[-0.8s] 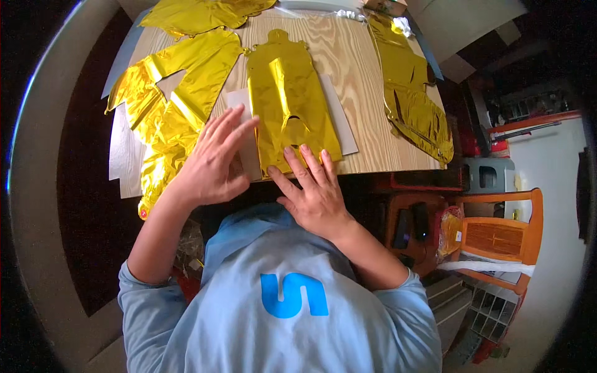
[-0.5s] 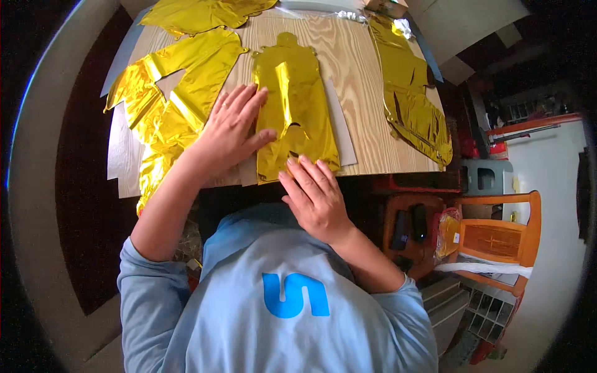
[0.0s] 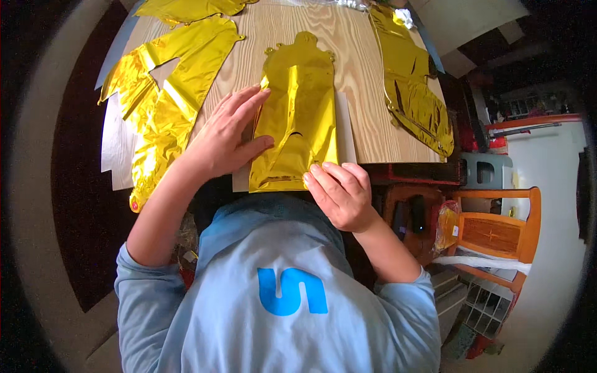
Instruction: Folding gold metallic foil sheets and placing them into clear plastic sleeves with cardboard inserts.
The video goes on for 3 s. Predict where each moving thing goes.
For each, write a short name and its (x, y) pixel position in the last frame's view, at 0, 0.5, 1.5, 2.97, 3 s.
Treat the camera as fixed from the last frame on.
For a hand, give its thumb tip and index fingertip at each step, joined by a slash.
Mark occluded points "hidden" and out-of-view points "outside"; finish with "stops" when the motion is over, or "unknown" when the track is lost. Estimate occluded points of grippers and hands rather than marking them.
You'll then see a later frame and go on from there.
folded gold foil sheet: (295, 116) (288, 132) (284, 133) (298, 126) (302, 127)
white cardboard insert: (344, 133) (336, 148) (334, 151) (345, 155) (348, 158)
left hand: (266, 137)/(264, 94) (259, 220)/(262, 209) (264, 202)/(270, 195) (275, 188)/(280, 191) (277, 186)/(281, 191)
right hand: (315, 188)/(312, 177) (304, 206)/(302, 194) (327, 184)/(329, 182) (308, 209)/(301, 196) (309, 202)/(305, 189)

